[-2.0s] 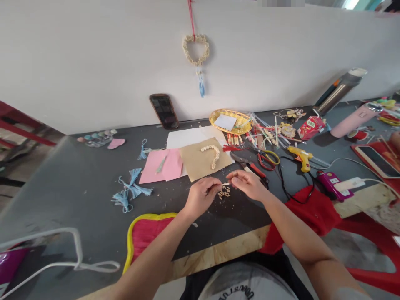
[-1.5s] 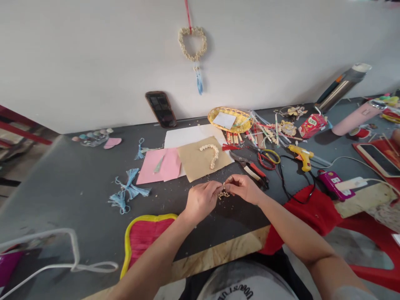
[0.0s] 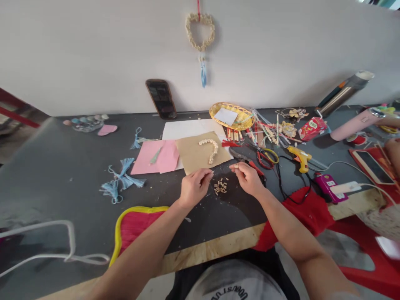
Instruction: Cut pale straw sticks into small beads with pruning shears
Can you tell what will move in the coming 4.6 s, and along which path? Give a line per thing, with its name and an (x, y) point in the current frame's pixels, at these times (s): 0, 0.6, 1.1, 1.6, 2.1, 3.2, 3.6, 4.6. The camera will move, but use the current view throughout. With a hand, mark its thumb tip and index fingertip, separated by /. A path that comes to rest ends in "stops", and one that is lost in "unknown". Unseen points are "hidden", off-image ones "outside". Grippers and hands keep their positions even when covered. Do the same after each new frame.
right hand: (238, 170)/(229, 169) (233, 181)/(221, 182) (229, 185)/(217, 188) (230, 184)/(220, 188) (233, 173)/(234, 179) (209, 214)/(202, 205) (206, 216)/(206, 219) (237, 187)/(236, 187)

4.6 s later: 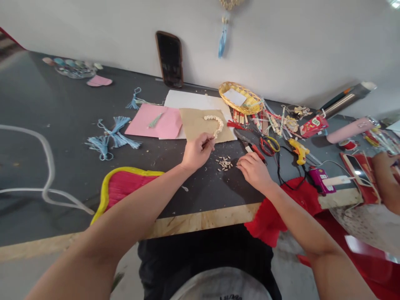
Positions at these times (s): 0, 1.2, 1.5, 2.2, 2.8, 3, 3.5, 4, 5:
pale straw stick: (213, 137) (217, 143) (217, 144) (208, 129) (215, 145) (212, 149) stops
left hand: (214, 141)/(214, 140) (217, 146)/(217, 146) (217, 146)/(218, 147) (209, 132)/(210, 135) (217, 148)/(216, 149) (214, 151)/(213, 152) (212, 151)/(211, 154) stops
right hand: (238, 165)/(236, 167) (259, 176)/(257, 178) (263, 174)/(262, 176) (274, 160)/(276, 164) (250, 145)/(245, 142) (246, 147)/(240, 145) (252, 145)/(248, 144) (253, 145)/(249, 143) (247, 149)/(242, 147)

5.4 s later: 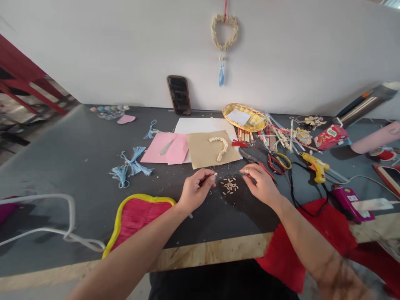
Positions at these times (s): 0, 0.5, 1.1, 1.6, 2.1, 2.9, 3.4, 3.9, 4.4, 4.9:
pruning shears with red and white handles: (253, 161) (253, 161) (253, 161) (253, 161) (253, 161) (255, 164) (267, 152) (271, 154) (236, 170) (230, 174)
right hand: (247, 176)/(239, 173) (240, 186)/(225, 181) (239, 189)/(224, 184) (236, 184)/(231, 179) (242, 179)/(257, 190) (254, 172)/(259, 172) (264, 160)/(267, 160) (267, 171)/(265, 161) (250, 181)/(243, 174) (245, 184)/(239, 177)

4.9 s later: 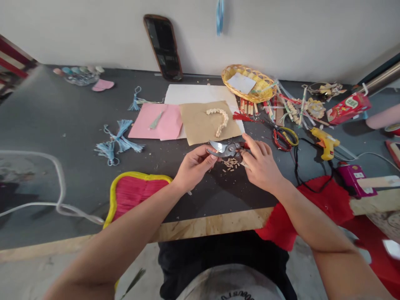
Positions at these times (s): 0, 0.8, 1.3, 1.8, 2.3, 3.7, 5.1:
left hand: (217, 156)/(218, 157) (218, 158)/(218, 160) (219, 156)/(215, 162) (218, 156)/(216, 162) (220, 159)/(218, 164) stops
right hand: (246, 161)/(239, 154) (246, 164)/(238, 157) (246, 167)/(238, 158) (248, 166)/(238, 158) (243, 165)/(237, 145) stops

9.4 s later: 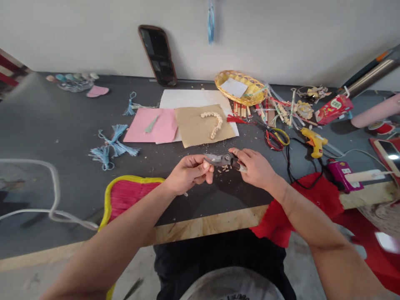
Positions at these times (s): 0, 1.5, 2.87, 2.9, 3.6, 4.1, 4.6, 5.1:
right hand: (238, 164)/(230, 150) (240, 165)/(231, 146) (240, 163)/(230, 147) (240, 163)/(230, 147) (238, 165)/(229, 146) (240, 162)/(232, 143) stops

